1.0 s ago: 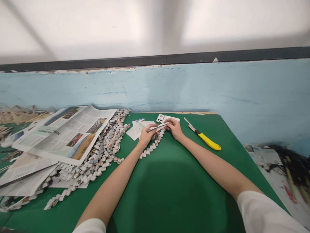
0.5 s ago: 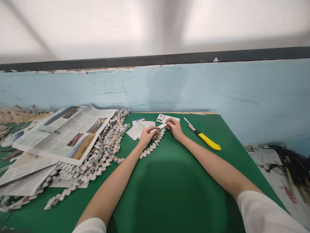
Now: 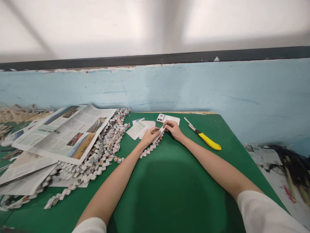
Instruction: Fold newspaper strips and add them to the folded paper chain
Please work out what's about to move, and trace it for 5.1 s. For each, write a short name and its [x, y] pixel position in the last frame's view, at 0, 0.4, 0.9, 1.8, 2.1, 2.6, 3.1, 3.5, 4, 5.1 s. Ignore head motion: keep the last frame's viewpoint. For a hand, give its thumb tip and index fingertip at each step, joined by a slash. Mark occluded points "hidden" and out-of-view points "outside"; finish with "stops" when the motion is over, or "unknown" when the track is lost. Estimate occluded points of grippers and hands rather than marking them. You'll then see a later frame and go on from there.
left hand: [161, 131]/[163, 131] [161, 130]/[160, 130] [161, 130]/[158, 132] [160, 128]/[158, 133] [159, 127]/[160, 134] [158, 126]/[159, 134] [159, 127]/[159, 134] [159, 128]/[159, 134] [161, 129]/[160, 135] [154, 126]/[156, 124]
right hand: [164, 126]/[164, 128] [164, 122]/[162, 126] [161, 125]/[163, 131] [161, 125]/[164, 131] [161, 124]/[164, 131] [162, 124]/[164, 130] [162, 123]/[165, 130] [166, 120]/[167, 128] [166, 120]/[165, 124] [168, 118]/[164, 118]

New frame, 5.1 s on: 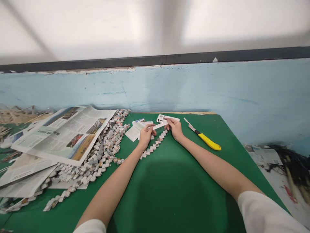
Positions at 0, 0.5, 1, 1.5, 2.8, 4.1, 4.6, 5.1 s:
left hand: [154, 126]/[155, 125] [158, 128]/[158, 125] [156, 126]/[156, 131] [156, 126]/[156, 125] [159, 129]/[159, 127] [162, 131]/[163, 133] stops
right hand: [168, 119]/[164, 119] [167, 121]/[164, 120] [163, 122]/[165, 126] [163, 122]/[164, 125] [165, 125]/[162, 124] [164, 127]/[162, 127] [162, 125]/[159, 129] [162, 125]/[159, 130]

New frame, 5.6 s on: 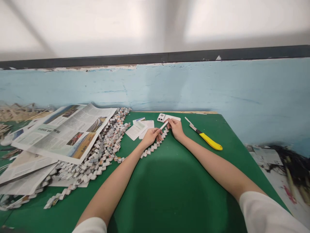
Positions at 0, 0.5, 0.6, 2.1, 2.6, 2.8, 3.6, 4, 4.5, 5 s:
right hand: [168, 118]/[165, 123] [162, 123]/[161, 127] [167, 119]/[164, 123] [161, 124]/[161, 128] [163, 123]/[161, 126] [162, 124]/[160, 127] [165, 120]/[164, 127] [165, 120]/[163, 127] [166, 120]/[160, 125] [162, 123]/[160, 126]

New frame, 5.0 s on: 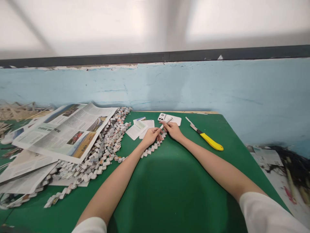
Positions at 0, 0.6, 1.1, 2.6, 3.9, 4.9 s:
left hand: [163, 128]/[163, 133] [161, 131]/[163, 135] [162, 129]/[162, 134] [163, 130]/[163, 133] [158, 126]/[159, 128] [159, 126]/[159, 128]
right hand: [163, 123]/[160, 126] [164, 128]/[155, 125] [163, 128]/[155, 125] [162, 124]/[164, 130] [160, 128]/[163, 134] [160, 128]/[164, 135]

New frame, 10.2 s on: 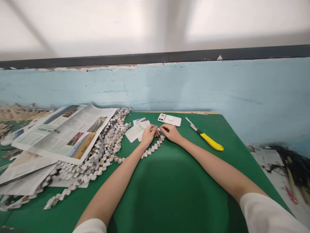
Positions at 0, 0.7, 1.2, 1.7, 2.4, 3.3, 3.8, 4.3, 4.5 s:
folded newspaper strip: [158, 129] [159, 127] [156, 123] [155, 124] [156, 124] [155, 123] [155, 123] [155, 123] [160, 125]
right hand: [159, 129]/[160, 132] [163, 124]/[162, 125] [162, 127]/[161, 127] [160, 130]/[159, 132] [158, 130]/[160, 132] [158, 130]/[160, 132] [159, 130]/[160, 134] [161, 125]/[160, 128] [162, 124]/[162, 128]

